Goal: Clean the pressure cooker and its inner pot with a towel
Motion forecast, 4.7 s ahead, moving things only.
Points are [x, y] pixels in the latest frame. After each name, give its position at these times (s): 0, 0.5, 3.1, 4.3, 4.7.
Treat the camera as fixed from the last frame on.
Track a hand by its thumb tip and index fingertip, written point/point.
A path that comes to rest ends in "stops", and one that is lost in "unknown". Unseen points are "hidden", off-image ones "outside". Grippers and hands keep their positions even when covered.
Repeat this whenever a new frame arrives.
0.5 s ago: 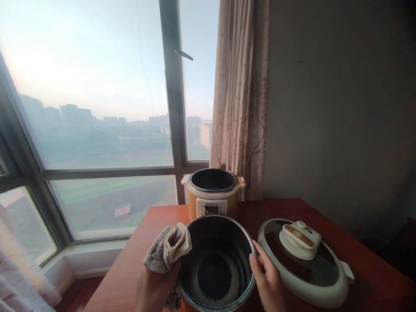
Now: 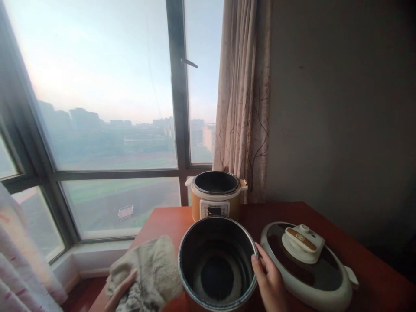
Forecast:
black inner pot: [218, 264] [219, 267] [216, 255] [229, 264] [220, 258]
gray patterned towel: [147, 276] [131, 262] [217, 299] [250, 293] [233, 298]
left hand: [139, 270]/[140, 264] [138, 271]/[142, 266] [179, 279]/[176, 256] [199, 250]/[199, 239] [195, 271]/[190, 249]
right hand: [253, 254]/[252, 243] [254, 253]/[254, 244] [242, 274]/[234, 254] [244, 308]/[244, 307] [216, 300]/[219, 305]

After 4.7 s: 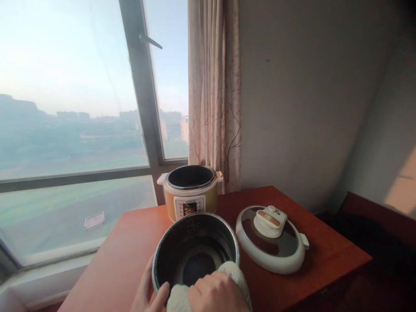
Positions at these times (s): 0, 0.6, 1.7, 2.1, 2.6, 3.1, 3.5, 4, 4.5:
black inner pot: [196, 255] [201, 260] [204, 254] [203, 259] [202, 257] [199, 255] [203, 258] [204, 254] [202, 253]
gray patterned towel: [209, 290] [221, 287] [212, 289] [227, 283] [218, 285] [203, 293] [223, 284] [224, 278] [210, 287]
left hand: [167, 276]/[163, 253] [169, 258]/[176, 234] [177, 276]/[171, 247] [175, 261]/[183, 229] [174, 270]/[169, 254] [170, 276]/[168, 254] [171, 260]/[176, 237] [170, 248]/[168, 240] [174, 273]/[164, 245]
right hand: [192, 297]/[195, 302] [221, 302]/[222, 301] [206, 291]/[210, 299] [231, 303]/[234, 295] [209, 288]/[215, 297] [190, 293]/[192, 301] [221, 297]/[226, 295] [216, 293]/[222, 290] [198, 291]/[202, 295]

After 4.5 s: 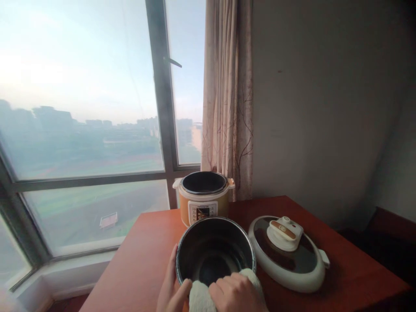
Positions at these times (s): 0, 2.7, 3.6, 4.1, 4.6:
gray patterned towel: [224, 292] [232, 291] [243, 280] [230, 290] [240, 285]
left hand: [191, 273]/[180, 245] [194, 279]/[187, 256] [187, 251]/[187, 239] [190, 276]/[186, 252] [191, 260]/[193, 237]
right hand: [212, 295]/[216, 299] [220, 289]/[226, 302] [239, 294]/[242, 291] [216, 293]/[222, 299] [234, 294]/[240, 294]

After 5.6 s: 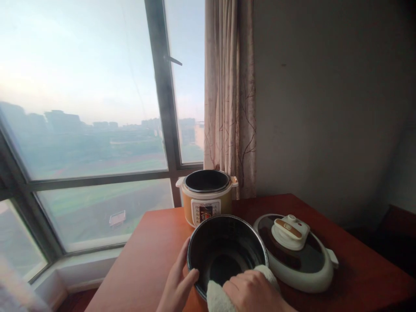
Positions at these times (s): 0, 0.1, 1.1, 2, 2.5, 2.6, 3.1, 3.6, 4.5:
gray patterned towel: [238, 291] [245, 290] [240, 283] [245, 283] [250, 278] [250, 278] [234, 285] [254, 278] [235, 285]
left hand: [197, 267]/[194, 240] [195, 266]/[197, 233] [196, 275]/[185, 256] [199, 262]/[196, 242] [196, 245]/[199, 229] [194, 245]/[195, 231] [195, 274]/[190, 252] [200, 253]/[202, 227] [194, 279]/[195, 253]
right hand: [229, 300]/[232, 300] [243, 298]/[246, 301] [230, 286]/[234, 294] [237, 292]/[247, 295] [247, 293]/[254, 290] [246, 292]/[253, 291] [223, 286]/[227, 294] [257, 299]/[257, 285] [231, 286]/[232, 298]

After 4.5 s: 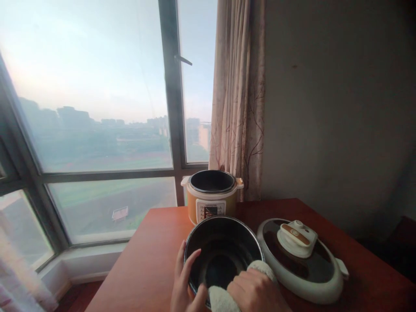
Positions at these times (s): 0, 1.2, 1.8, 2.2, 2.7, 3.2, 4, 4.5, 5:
black inner pot: [224, 257] [232, 259] [235, 254] [238, 256] [234, 257] [238, 253] [234, 257] [232, 257] [237, 260]
gray patterned towel: [239, 289] [254, 286] [253, 284] [254, 287] [257, 282] [252, 286] [257, 284] [250, 286] [249, 295]
left hand: [198, 279]/[200, 253] [201, 257]/[199, 239] [212, 269]/[202, 248] [206, 268]/[208, 243] [202, 250]/[201, 233] [216, 271]/[209, 253] [203, 256]/[210, 240] [207, 261]/[196, 238] [207, 268]/[207, 238]
right hand: [236, 289]/[236, 301] [250, 294]/[257, 299] [244, 290]/[252, 293] [253, 297]/[257, 298] [253, 294]/[260, 295] [243, 283]/[248, 294] [258, 294]/[264, 298] [245, 288]/[248, 301] [238, 290]/[243, 306]

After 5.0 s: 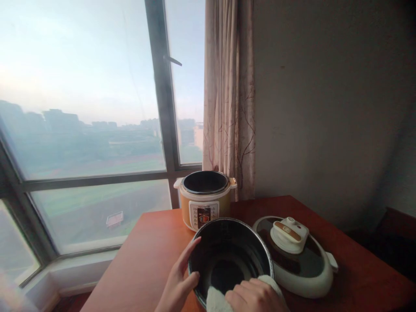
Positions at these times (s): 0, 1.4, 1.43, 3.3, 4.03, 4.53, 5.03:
black inner pot: [230, 262] [225, 260] [225, 260] [221, 263] [223, 264] [216, 261] [216, 261]
gray patterned towel: [242, 296] [239, 291] [240, 291] [265, 265] [264, 252] [236, 243] [231, 243]
left hand: [199, 272]/[200, 241] [197, 269]/[191, 237] [197, 268]/[192, 236] [194, 262]/[187, 236] [192, 258]/[185, 237] [239, 248]/[241, 229] [237, 233]/[236, 221]
right hand: [231, 292]/[236, 308] [233, 309]/[242, 302] [237, 307]/[244, 301] [267, 272]/[267, 261] [264, 248]/[262, 236] [256, 220]/[236, 223] [234, 217]/[229, 209]

